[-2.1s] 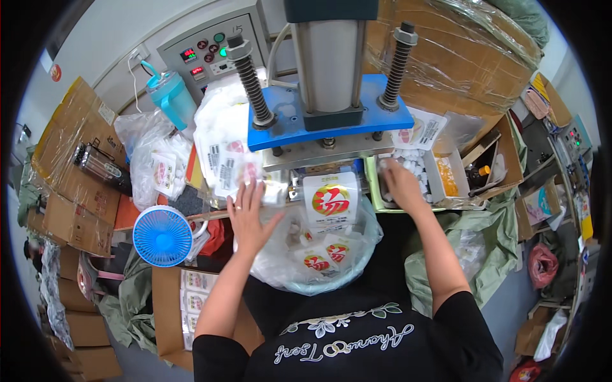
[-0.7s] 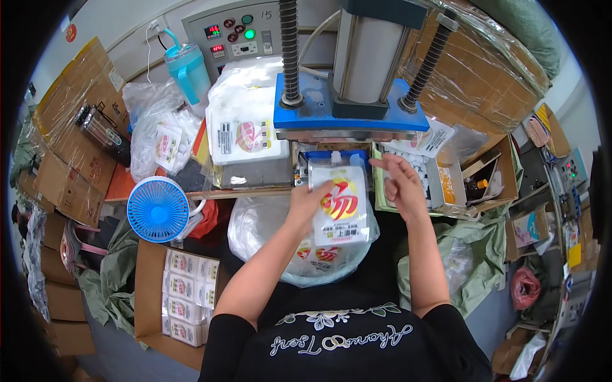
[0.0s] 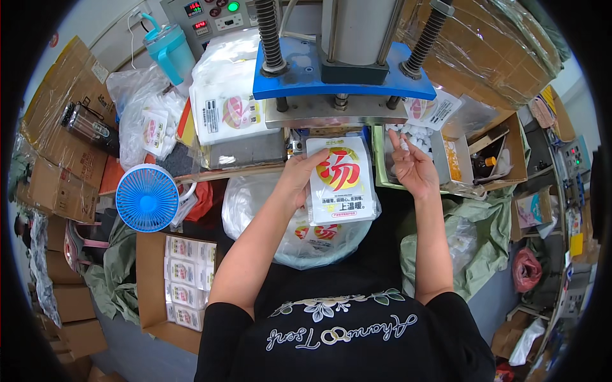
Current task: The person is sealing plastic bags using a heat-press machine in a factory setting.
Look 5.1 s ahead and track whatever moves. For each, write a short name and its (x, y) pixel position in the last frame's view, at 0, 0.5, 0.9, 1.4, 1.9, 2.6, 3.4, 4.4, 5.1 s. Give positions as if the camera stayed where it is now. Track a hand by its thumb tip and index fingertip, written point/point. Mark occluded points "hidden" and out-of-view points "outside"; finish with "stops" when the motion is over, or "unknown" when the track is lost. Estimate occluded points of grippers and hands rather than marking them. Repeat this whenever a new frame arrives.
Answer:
printed plastic pouch: (339, 180) (331, 188) (309, 183) (308, 168) (314, 169) (209, 249) (203, 254) stops
printed plastic pouch: (155, 132) (155, 132) (155, 132) (155, 132) (155, 132) (155, 132) (155, 132) (155, 125) (316, 204)
left hand: (330, 152)/(332, 153) (324, 166)/(328, 167) (295, 160)/(298, 162) (298, 141)/(301, 144) (303, 144)/(305, 147) (193, 248)/(199, 242) (123, 223)/(122, 219) (152, 132)/(154, 134) (327, 240)/(319, 212)
right hand: (410, 142)/(401, 132) (408, 143)/(397, 131) (409, 144)/(400, 134) (404, 140)/(396, 134) (361, 127)/(362, 119) (422, 127)/(411, 118) (415, 142)/(409, 135) (399, 146)/(394, 137) (399, 147)/(394, 139)

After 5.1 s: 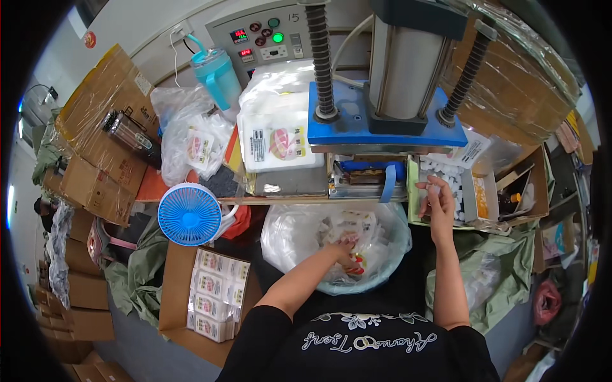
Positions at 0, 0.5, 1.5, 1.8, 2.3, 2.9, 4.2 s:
printed plastic pouch: (280, 144) (280, 144) (350, 243) (361, 229) (371, 213) stops
printed plastic pouch: hidden hidden (282, 146) (282, 146) (282, 146) (312, 199) (372, 201)
small white plastic spout: hidden hidden (367, 222) (372, 193) (373, 186) (373, 176) hidden
left hand: (358, 269)/(352, 241) (344, 200)/(341, 189) (348, 238)/(347, 238) (358, 227)/(355, 228) (356, 191)/(355, 191) (318, 209)/(316, 204) (316, 186)/(301, 163)
right hand: (433, 186)/(428, 178) (439, 184)/(433, 174) (379, 223)/(372, 214) (389, 206)/(383, 194) (439, 181)/(429, 176) (407, 189)/(401, 183) (433, 193)/(436, 185)

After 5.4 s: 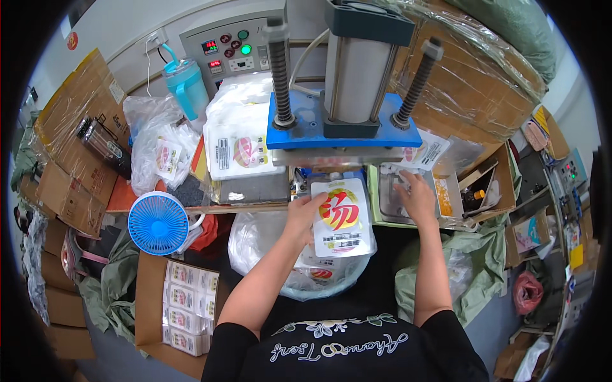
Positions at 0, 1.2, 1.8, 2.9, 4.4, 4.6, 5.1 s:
printed plastic pouch: (243, 152) (320, 237) (321, 245) (334, 214) hidden hidden hidden
printed plastic pouch: hidden (242, 153) (242, 153) (242, 153) (327, 223) (337, 219) (337, 207)
printed plastic pouch: hidden hidden hidden hidden (241, 154) (241, 154) (251, 176)
small white plastic spout: hidden (368, 197) (339, 210) hidden hidden hidden hidden
small white plastic spout: hidden hidden hidden (391, 179) (330, 181) hidden hidden
left hand: (326, 195)/(328, 199) (309, 234)/(309, 236) (313, 242)/(311, 241) (293, 179)/(288, 174) (323, 215)/(324, 219) (327, 197)/(330, 201) (274, 211)/(262, 182)
right hand: (397, 187)/(402, 172) (366, 196)/(363, 190) (343, 214)/(338, 213) (400, 178)/(390, 170) (367, 190)/(369, 179) (387, 204)/(388, 195) (400, 188)/(396, 181)

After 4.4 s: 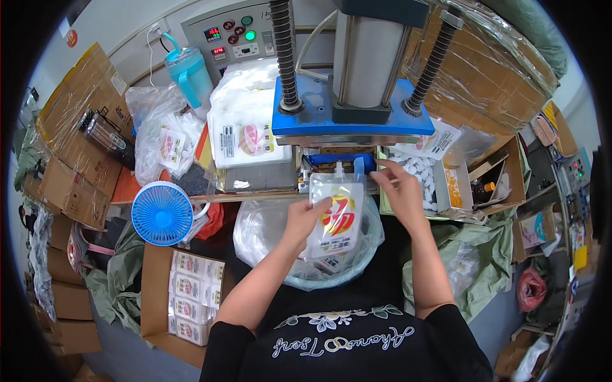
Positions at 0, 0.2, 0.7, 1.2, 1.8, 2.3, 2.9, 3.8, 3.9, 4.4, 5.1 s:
printed plastic pouch: (336, 212) (345, 209) (346, 196) hidden hidden hidden hidden hidden hidden hidden hidden
printed plastic pouch: (248, 140) (248, 140) (258, 163) (327, 228) (346, 207) (344, 199) hidden hidden hidden hidden hidden
printed plastic pouch: hidden hidden hidden (248, 138) (248, 138) (257, 161) (334, 230) (345, 206) (342, 200) (342, 200) hidden
printed plastic pouch: hidden hidden hidden hidden hidden hidden (249, 138) (249, 138) (249, 138) (262, 179) (329, 234)
small white plastic spout: hidden hidden hidden hidden hidden hidden hidden hidden hidden (398, 180) (350, 203)
left hand: (332, 203)/(332, 208) (336, 185)/(339, 190) (281, 199)/(269, 170) (316, 224)/(312, 226) (338, 184)/(340, 188) (278, 195)/(268, 169) (318, 223)/(315, 228) (333, 183)/(336, 188) (318, 174)/(315, 173) (273, 193)/(271, 190) (320, 232)/(318, 230)
right hand: (377, 179)/(380, 168) (397, 194)/(398, 185) (410, 178)/(407, 171) (347, 198)/(344, 188) (412, 175)/(416, 164) (404, 172)/(406, 167) (346, 197)/(344, 192) (400, 199)/(402, 189) (399, 198)/(400, 191) (399, 184)/(399, 177) (354, 205)/(356, 196)

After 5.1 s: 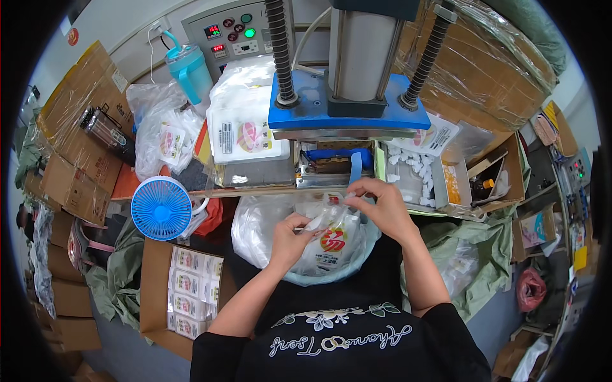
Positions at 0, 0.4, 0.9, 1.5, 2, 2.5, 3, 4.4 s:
printed plastic pouch: (325, 227) (332, 221) (333, 199) (333, 199) hidden hidden hidden hidden
printed plastic pouch: (247, 137) (247, 137) (247, 137) (286, 186) (329, 231) (340, 207) (340, 192) hidden
printed plastic pouch: hidden hidden hidden (247, 135) (247, 135) (247, 135) (246, 134) (344, 202)
small white plastic spout: (348, 198) (340, 179) (340, 174) (340, 169) hidden hidden hidden hidden
small white plastic spout: hidden hidden hidden (384, 178) (336, 198) (343, 163) hidden hidden
small white plastic spout: hidden hidden hidden hidden hidden hidden (402, 170) (340, 157)
left hand: (318, 227)/(316, 225) (326, 208)/(327, 213) (315, 172)/(311, 172) (287, 198)/(283, 197) (325, 225)/(321, 228) (337, 189)/(338, 194) (292, 158)/(287, 150) (335, 174)/(337, 180)
right hand: (352, 200)/(353, 190) (353, 187)/(357, 167) (402, 191)/(403, 185) (389, 180)/(389, 173) (345, 202)/(344, 196) (380, 170)/(381, 156) (402, 171)/(400, 167) (405, 181)/(407, 168)

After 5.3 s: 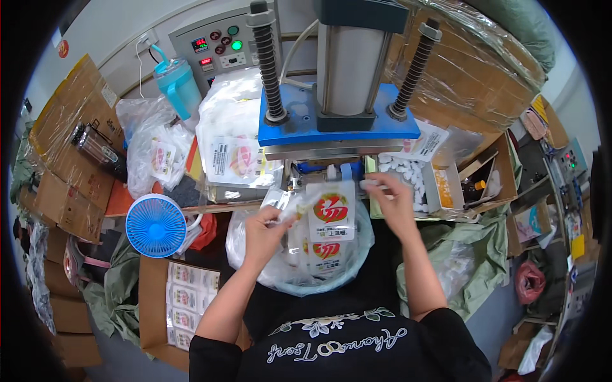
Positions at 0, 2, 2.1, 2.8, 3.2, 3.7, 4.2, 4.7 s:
printed plastic pouch: (238, 160) (312, 241) (315, 238) (336, 202) (336, 202) hidden hidden hidden
printed plastic pouch: hidden (241, 149) (241, 149) (241, 149) (248, 187) (320, 245) (330, 236) (337, 212)
small white plastic spout: hidden hidden hidden hidden (395, 177) (323, 208) (337, 204) hidden
left hand: (292, 219)/(288, 223) (310, 235)/(309, 238) (311, 233)/(310, 238) (296, 177)/(289, 171) (261, 207)/(256, 194) (317, 241)/(314, 242) (323, 227)/(322, 230) (326, 188)/(327, 194)
right hand: (369, 189)/(368, 178) (333, 223)/(329, 214) (334, 219)/(330, 208) (388, 184)/(388, 178) (395, 178)/(392, 173) (331, 214)/(330, 209) (342, 204)/(338, 197) (392, 177)/(393, 166)

